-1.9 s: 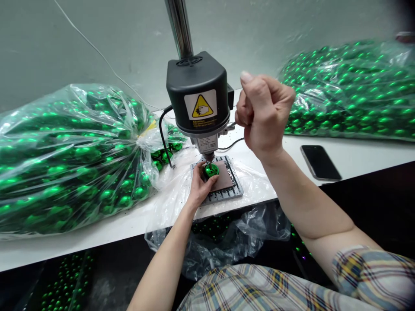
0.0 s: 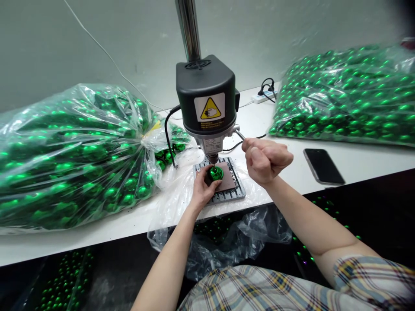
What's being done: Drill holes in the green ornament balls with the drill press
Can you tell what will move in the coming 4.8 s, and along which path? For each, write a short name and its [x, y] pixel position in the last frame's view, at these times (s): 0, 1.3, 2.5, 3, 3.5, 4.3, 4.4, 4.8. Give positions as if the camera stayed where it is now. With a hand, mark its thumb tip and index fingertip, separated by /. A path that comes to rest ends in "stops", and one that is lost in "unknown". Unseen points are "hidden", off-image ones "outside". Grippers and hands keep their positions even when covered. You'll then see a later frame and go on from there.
metal drill press feed lever: [241, 136] [235, 121] [240, 121] [239, 121] [239, 122] [241, 134] [240, 133] [237, 126]
shiny green ornament ball: hidden [168, 155] [212, 171] [213, 172] stops
left hand: [220, 180]/[213, 166] [174, 159]/[174, 152] [215, 175]/[210, 164] [217, 180]/[212, 167] [223, 177]/[212, 167] stops
right hand: [246, 155]/[262, 168] [240, 65]/[253, 104] [255, 47]/[256, 99] [254, 50]/[258, 100] [257, 42]/[259, 98] [252, 139]/[265, 159] unknown

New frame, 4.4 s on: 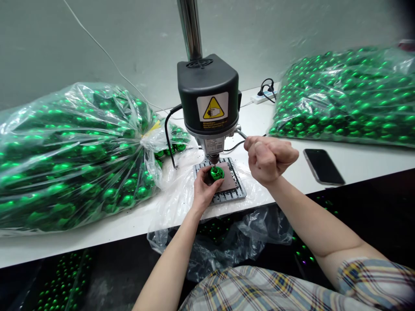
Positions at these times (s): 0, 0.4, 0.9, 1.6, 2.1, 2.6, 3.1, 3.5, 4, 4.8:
metal drill press feed lever: [243, 133] [240, 127] [238, 121] [239, 121] [242, 122] [244, 121] [243, 121] [242, 121] [242, 121] [241, 130]
shiny green ornament ball: hidden hidden hidden [169, 173] [206, 176] [211, 175] [210, 173] [213, 173] [214, 174] [216, 175]
left hand: [224, 179]/[213, 168] [223, 180]/[212, 170] [174, 169]/[176, 163] [165, 169]/[165, 163] [212, 181]/[206, 167] [216, 180]/[213, 168] [215, 177]/[207, 166] [218, 179]/[211, 167] [220, 177]/[213, 165] [222, 180]/[213, 167]

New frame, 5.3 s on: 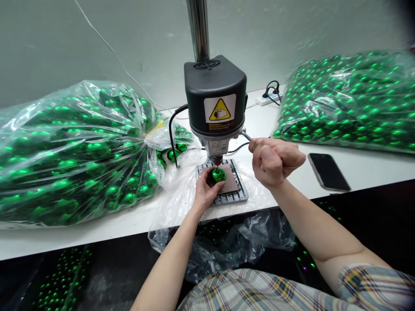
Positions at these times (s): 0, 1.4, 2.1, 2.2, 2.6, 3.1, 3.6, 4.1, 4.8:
metal drill press feed lever: [247, 136] [244, 120] [247, 123] [248, 122] [248, 123] [248, 130] [246, 136] [246, 130] [245, 121]
shiny green ornament ball: hidden [167, 154] [211, 173] [212, 175] [218, 176] [219, 176] [219, 176] [218, 175] hidden
left hand: [224, 182]/[215, 168] [176, 156]/[169, 150] [215, 178]/[208, 166] [215, 180]/[211, 167] [225, 181]/[218, 166] [226, 182]/[217, 167] [226, 182]/[217, 167] [226, 181]/[217, 167] [169, 167]/[171, 161]
right hand: [256, 151]/[271, 168] [257, 62]/[267, 104] [269, 48]/[269, 99] [275, 44]/[268, 99] [268, 49]/[269, 98] [268, 111]/[272, 146] [258, 148]/[274, 164] unknown

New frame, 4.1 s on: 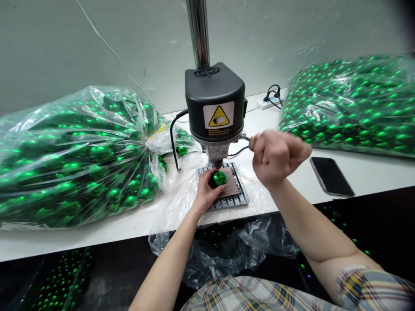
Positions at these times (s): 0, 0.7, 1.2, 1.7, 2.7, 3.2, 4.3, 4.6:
metal drill press feed lever: [245, 136] [244, 127] [244, 125] [242, 125] [249, 127] [250, 127] [252, 128] [253, 128]
shiny green ornament ball: hidden hidden hidden hidden [211, 178] [214, 173] [221, 179] [245, 170]
left hand: [227, 185]/[218, 171] [170, 170]/[172, 164] unknown

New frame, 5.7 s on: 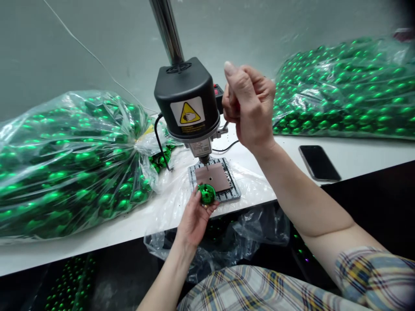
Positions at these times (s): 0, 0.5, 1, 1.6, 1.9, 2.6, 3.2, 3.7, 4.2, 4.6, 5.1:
metal drill press feed lever: [226, 125] [224, 127] [225, 125] [225, 125] [225, 126] [223, 126] [220, 128] [224, 137] [224, 135] [219, 126] [218, 125]
shiny green ornament ball: [206, 194] [191, 182] [202, 175] [206, 177] [204, 175] [210, 175] [211, 175] [211, 177] [212, 176] [221, 233] hidden
left hand: [201, 192]/[204, 185] [190, 182]/[187, 173] [206, 181]/[200, 168] [212, 182]/[205, 167] [208, 178]/[202, 165] [217, 180]/[209, 167] [217, 182]/[209, 167] [218, 182]/[209, 167] [218, 181]/[209, 167] [226, 243]/[226, 221] [166, 163]/[166, 156]
right hand: [236, 53]/[241, 103] [235, 51]/[241, 104] [243, 48]/[240, 102] [234, 51]/[241, 101] [230, 55]/[242, 103] [224, 60]/[240, 103] [229, 80]/[243, 121] [237, 145]/[252, 164] [233, 131]/[249, 158] [219, 65]/[238, 108] [220, 68]/[239, 109]

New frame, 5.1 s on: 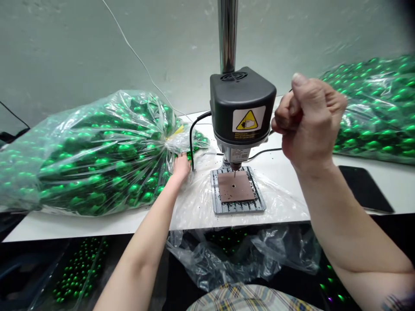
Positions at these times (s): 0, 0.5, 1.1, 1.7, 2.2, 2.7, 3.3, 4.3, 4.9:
metal drill press feed lever: [272, 131] [273, 133] [277, 132] [275, 136] [273, 142] [274, 143] [273, 132] stops
shiny green ornament ball: [187, 157] [208, 187] [230, 182] [234, 181] [235, 182] [235, 182] hidden hidden hidden
shiny green ornament ball: hidden hidden hidden hidden hidden hidden hidden [183, 158] [228, 184]
left hand: [190, 162]/[191, 155] [209, 187]/[202, 174] [236, 188]/[233, 173] [242, 188]/[235, 172] [242, 188]/[236, 173] [242, 187]/[235, 172] [226, 240]/[229, 231] [188, 158]/[182, 153] [235, 190]/[227, 175]
right hand: [293, 76]/[299, 117] [303, 68]/[302, 116] [304, 66]/[299, 113] [303, 97]/[299, 137] [290, 149]/[301, 170] [287, 144]/[298, 171] [293, 70]/[298, 114] [295, 70]/[299, 113] [311, 62]/[298, 111]

